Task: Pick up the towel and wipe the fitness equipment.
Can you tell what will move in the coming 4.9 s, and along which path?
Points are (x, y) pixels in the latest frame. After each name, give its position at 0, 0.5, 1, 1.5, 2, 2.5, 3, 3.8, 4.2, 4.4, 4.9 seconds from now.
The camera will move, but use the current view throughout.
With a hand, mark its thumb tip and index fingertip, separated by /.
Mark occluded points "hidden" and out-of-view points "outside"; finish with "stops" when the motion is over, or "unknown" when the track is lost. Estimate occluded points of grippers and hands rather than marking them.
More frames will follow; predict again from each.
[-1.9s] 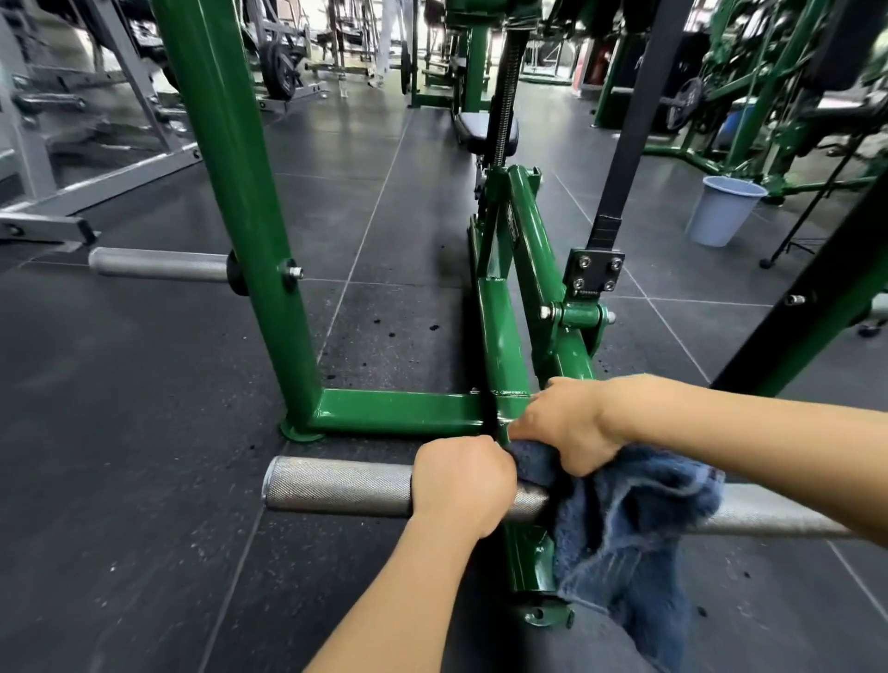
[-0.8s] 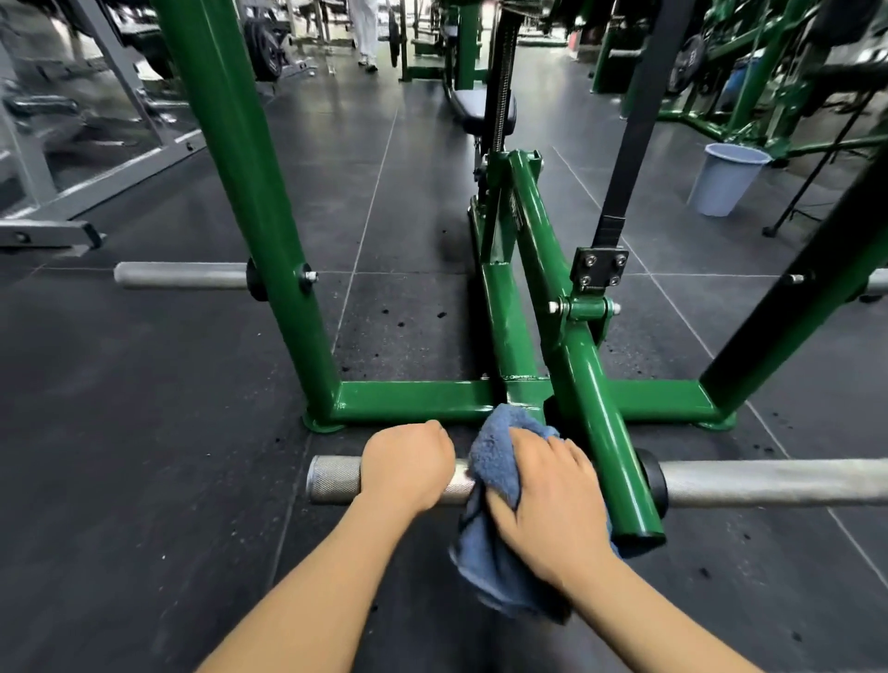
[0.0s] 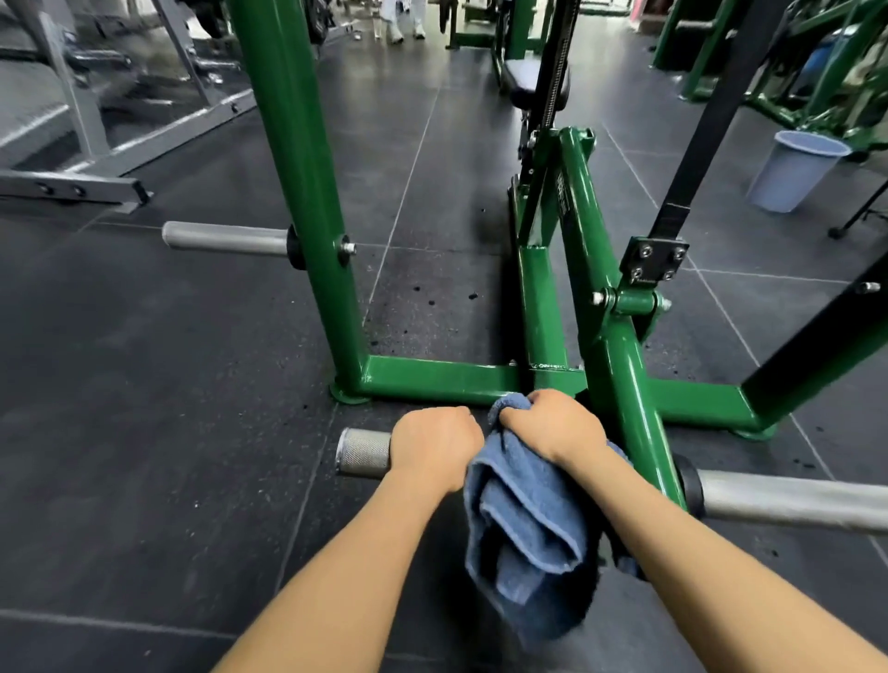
blue towel: (531, 516) (530, 490) (516, 494) (477, 493) (454, 489) (439, 481) (452, 483) (433, 490) (422, 489) (403, 491) (238, 449)
left hand: (464, 422)/(459, 428) (464, 429)/(467, 438) (417, 428)/(431, 424) (421, 422)/(420, 432) (396, 405)/(419, 365) (383, 398)/(397, 347) (370, 404)/(386, 371) (325, 428)/(345, 393) (341, 416)/(367, 415) (336, 408)/(347, 448) (265, 378)/(277, 359)
right hand: (506, 408)/(522, 424) (503, 400)/(522, 418) (513, 422)/(530, 411) (467, 450)/(483, 441) (420, 439)/(451, 433) (394, 429)/(419, 431) (384, 447)/(413, 430) (355, 395)/(382, 409) (351, 404)/(385, 418) (353, 400)/(376, 418) (270, 348)/(262, 384)

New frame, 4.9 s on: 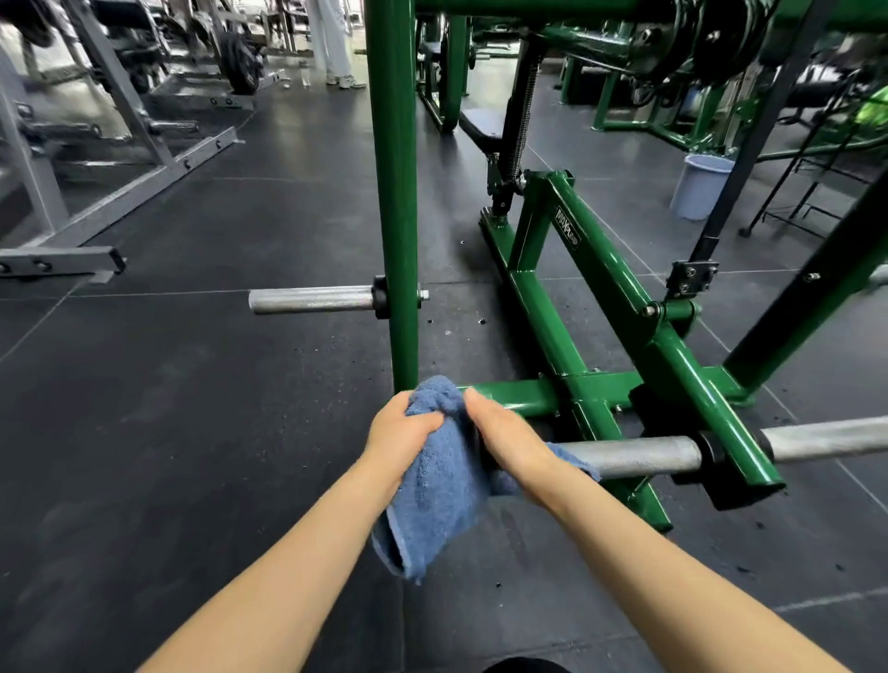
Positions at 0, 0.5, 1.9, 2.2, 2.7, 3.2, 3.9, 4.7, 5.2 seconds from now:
blue towel: (437, 479) (510, 536) (525, 386) (544, 472) (549, 457) (574, 456) (561, 465) (577, 485) (578, 490)
left hand: (437, 415)/(440, 398) (513, 453)/(502, 422) (551, 363)/(574, 309) (595, 457)/(596, 430) (611, 466)/(583, 439) (643, 464)/(620, 445) (643, 471)/(624, 438) (641, 491)/(604, 443) (650, 486)/(613, 455)
right hand: (461, 387)/(440, 420) (552, 432)/(561, 458) (615, 413)/(610, 398) (621, 413)/(618, 409) (620, 410)/(598, 397) (632, 384)/(617, 374) (616, 388)/(613, 388) (617, 412)/(636, 439) (617, 412)/(629, 443)

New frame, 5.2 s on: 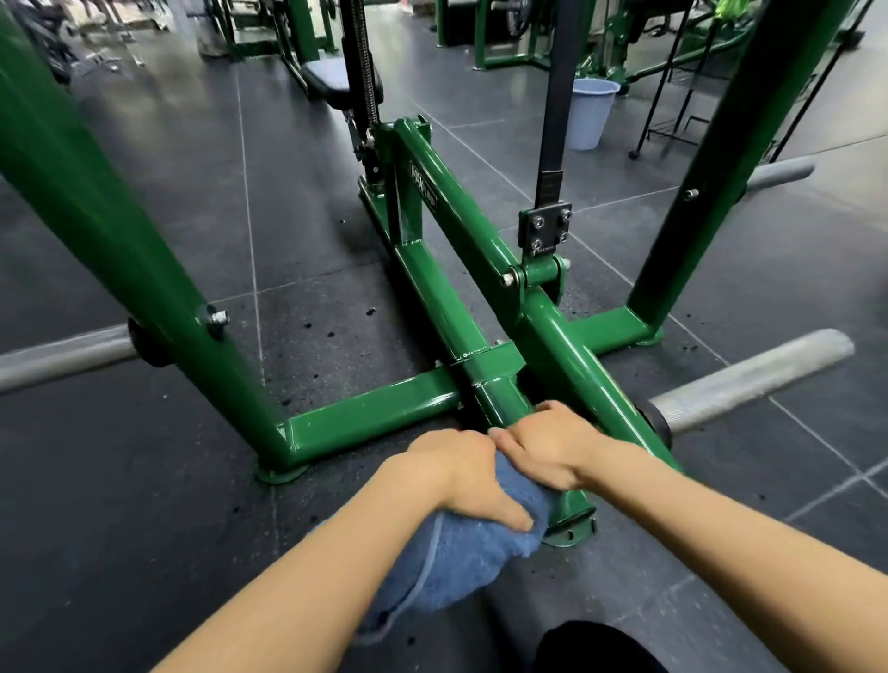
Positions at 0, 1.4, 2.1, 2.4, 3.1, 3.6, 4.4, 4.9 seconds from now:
blue towel: (444, 548) (362, 571) (283, 614) (317, 606) (267, 623) (458, 481) (411, 470) (393, 437)
left hand: (528, 523)/(489, 479) (457, 557)/(440, 525) (357, 606)/(355, 541) (397, 563)/(385, 554) (324, 624)/(326, 549) (511, 500)/(505, 451) (466, 433)/(473, 422) (417, 377)/(424, 371)
right hand: (483, 424)/(509, 455) (428, 441)/(461, 464) (342, 494)/(393, 509) (384, 451)/(416, 488) (334, 482)/(377, 512) (515, 430)/(545, 443) (451, 435)/(473, 405) (384, 414)/(436, 354)

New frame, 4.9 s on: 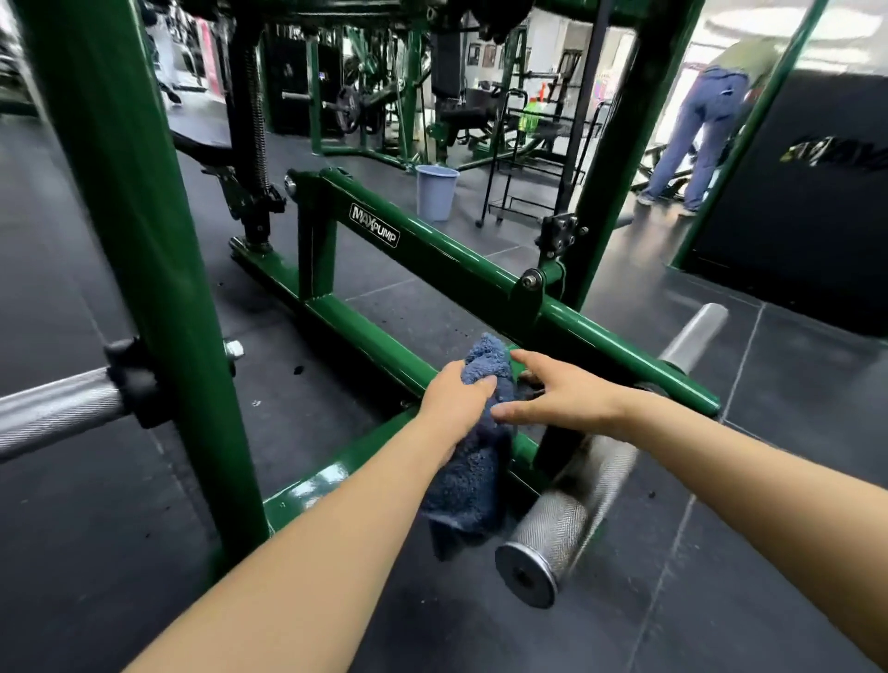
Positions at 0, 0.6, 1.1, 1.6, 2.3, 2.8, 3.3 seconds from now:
blue towel: (472, 451) (570, 387) (559, 424) (509, 346) (500, 346) (500, 351) (558, 396)
left hand: (490, 377)/(488, 373) (570, 377)/(538, 341) (546, 401)/(552, 395) (521, 345)/(506, 303) (520, 348)/(504, 312) (512, 337)/(506, 299) (570, 422)/(530, 372)
right hand: (488, 413)/(501, 351) (575, 350)/(569, 320) (551, 379)/(549, 372) (542, 305)/(551, 308) (538, 332)/(536, 322) (544, 326)/(543, 314) (559, 382)/(555, 374)

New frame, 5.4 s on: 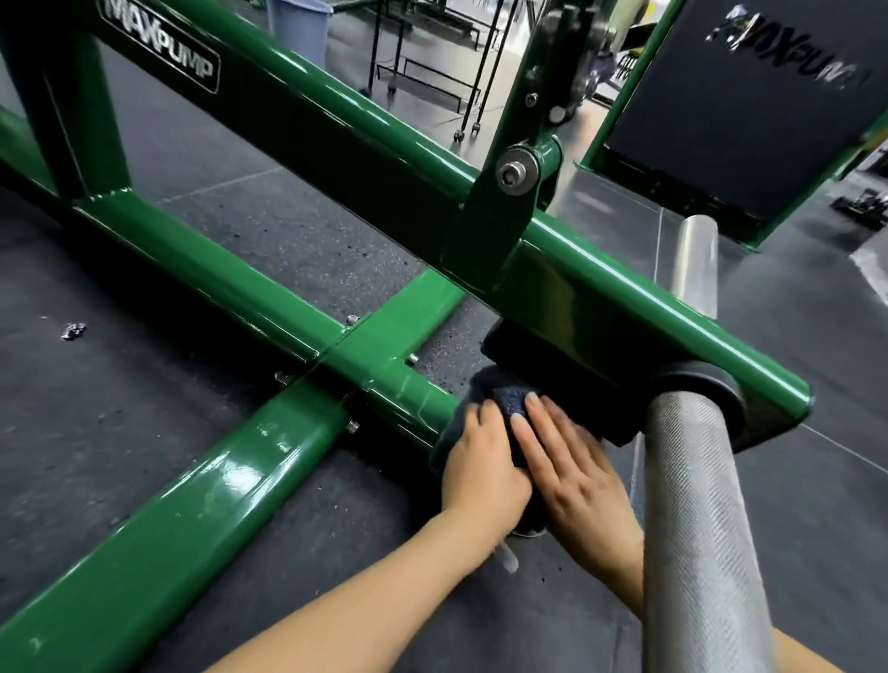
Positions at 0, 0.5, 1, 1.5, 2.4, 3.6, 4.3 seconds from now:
blue towel: hidden hidden hidden (407, 447) (379, 453) (370, 368) (376, 375)

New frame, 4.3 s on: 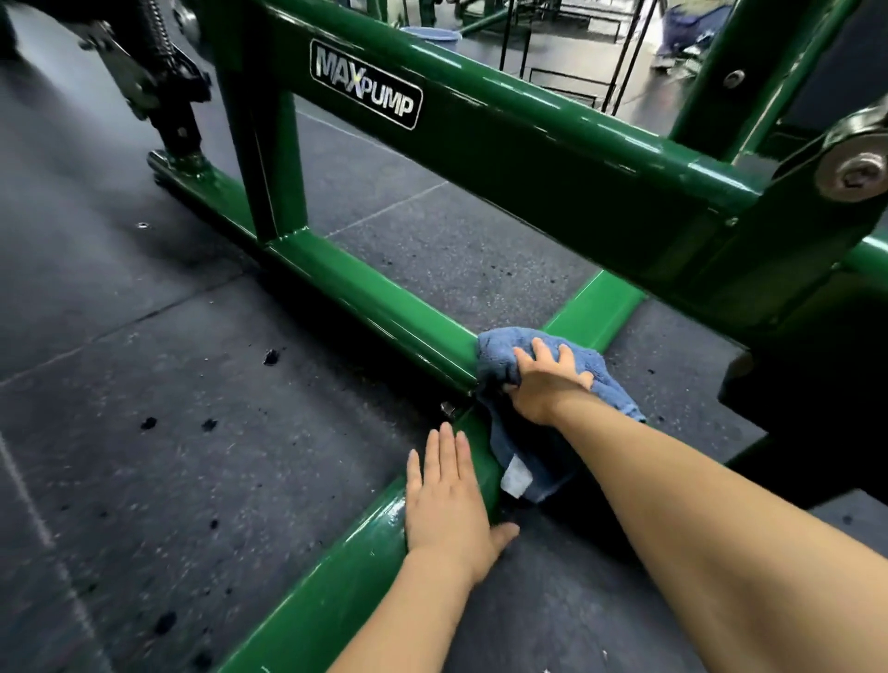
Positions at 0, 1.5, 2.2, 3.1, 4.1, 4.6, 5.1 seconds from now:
blue towel: (544, 409) (473, 480) (478, 478) (476, 558) (357, 607) (356, 622) (440, 560)
left hand: (513, 506)/(451, 420) (376, 660)/(289, 567) (396, 622)/(295, 562) outside/(297, 653) outside outside outside
right hand: (505, 387)/(516, 347) (427, 487)/(421, 431) (444, 487)/(423, 430) (466, 554)/(388, 539) (290, 655)/(230, 621) outside/(229, 663) (388, 555)/(346, 509)

